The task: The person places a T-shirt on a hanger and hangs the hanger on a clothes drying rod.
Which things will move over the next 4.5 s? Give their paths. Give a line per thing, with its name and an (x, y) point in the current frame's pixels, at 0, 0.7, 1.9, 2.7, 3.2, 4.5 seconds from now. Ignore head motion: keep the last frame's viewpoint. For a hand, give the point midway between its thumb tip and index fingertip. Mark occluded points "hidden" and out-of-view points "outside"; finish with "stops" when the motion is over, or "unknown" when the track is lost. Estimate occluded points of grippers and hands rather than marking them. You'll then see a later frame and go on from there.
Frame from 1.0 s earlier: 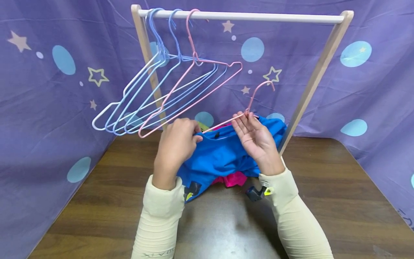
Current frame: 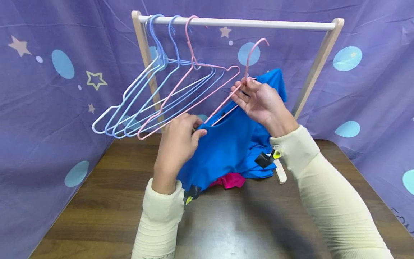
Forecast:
blue T-shirt: (232, 144) (248, 130) (271, 146) (273, 150) (271, 149) (273, 143)
pink hanger: (243, 88) (270, 56) (307, 58) (306, 73) stops
left hand: (200, 127) (172, 109) (163, 110) (158, 110) stops
right hand: (241, 78) (268, 44) (300, 49) (302, 63) (295, 70) (299, 80)

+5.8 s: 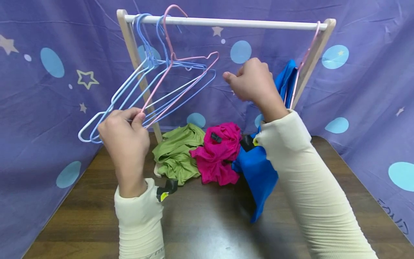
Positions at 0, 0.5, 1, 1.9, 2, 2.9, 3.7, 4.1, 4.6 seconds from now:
pink hanger: (175, 73) (182, 90) (187, 97) (190, 110) (191, 110) (196, 114) (199, 116) (201, 112) (204, 108)
left hand: (139, 111) (137, 119) (141, 123) (145, 129) (145, 129) (148, 130) (151, 132) (153, 130) (158, 130)
right hand: (226, 83) (224, 100) (220, 113) (222, 130) (223, 131) (232, 121) (236, 114) (237, 107) (242, 101)

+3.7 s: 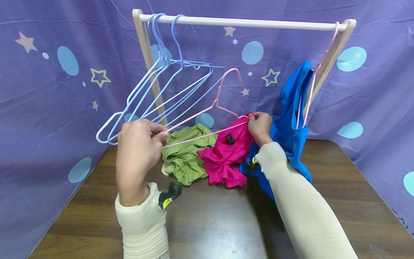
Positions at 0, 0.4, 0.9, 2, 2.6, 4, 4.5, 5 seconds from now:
pink hanger: (211, 117) (213, 113) (216, 109) (224, 108) (220, 110) (224, 112) (226, 112) (227, 111)
left hand: (163, 131) (164, 130) (169, 129) (174, 127) (170, 126) (172, 128) (174, 127) (176, 127)
right hand: (245, 115) (247, 108) (252, 103) (246, 100) (240, 109) (246, 109) stops

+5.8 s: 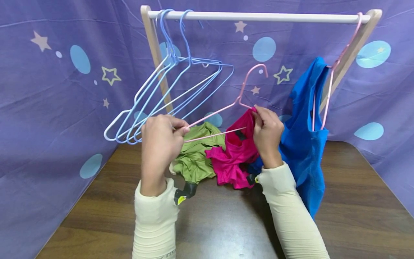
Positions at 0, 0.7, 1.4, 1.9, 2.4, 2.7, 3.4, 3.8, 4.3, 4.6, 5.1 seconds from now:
pink hanger: (237, 112) (238, 115) (240, 115) (240, 116) (243, 115) (245, 115) (246, 114) (248, 113) (254, 111) (256, 111) (260, 106)
left hand: (185, 126) (187, 127) (190, 128) (188, 128) (191, 121) (209, 126) (235, 141) (237, 147) (228, 151) (220, 148) (212, 134)
right hand: (250, 107) (244, 108) (243, 108) (240, 108) (245, 108) (248, 107) (248, 106) (250, 105) (257, 104) (260, 104) (267, 103)

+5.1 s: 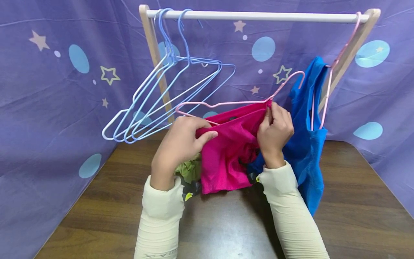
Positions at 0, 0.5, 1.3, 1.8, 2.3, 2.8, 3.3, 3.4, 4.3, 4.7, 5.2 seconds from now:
pink hanger: (259, 106) (262, 104) (257, 106) (259, 104) (266, 103) (264, 104) (262, 104) (261, 105) (252, 106) (247, 107) (243, 108)
magenta T-shirt: (230, 147) (225, 146) (218, 149) (218, 149) (216, 147) (212, 147) (213, 149) (213, 149) (214, 152) stops
left hand: (211, 134) (199, 124) (195, 122) (197, 118) (180, 126) (170, 119) (180, 131) (182, 128) (190, 121) (195, 120) (201, 118)
right hand: (266, 103) (266, 104) (259, 107) (260, 104) (268, 104) (268, 105) (263, 104) (263, 104) (253, 105) (247, 107) (244, 108)

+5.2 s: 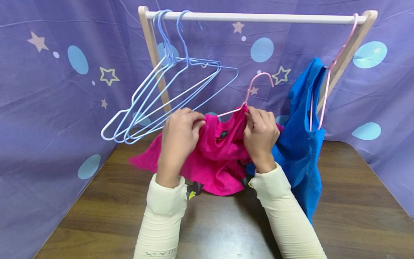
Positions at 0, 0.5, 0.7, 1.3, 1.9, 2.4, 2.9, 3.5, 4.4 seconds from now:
pink hanger: (242, 109) (240, 109) (238, 109) (236, 109) (230, 107) (219, 102) (218, 101) (215, 100) (211, 98)
left hand: (199, 119) (200, 120) (200, 120) (196, 120) (187, 118) (179, 115) (178, 114) (175, 113) (170, 113)
right hand: (243, 109) (241, 109) (239, 110) (237, 110) (238, 108) (244, 108) (245, 108) (250, 109) (262, 108)

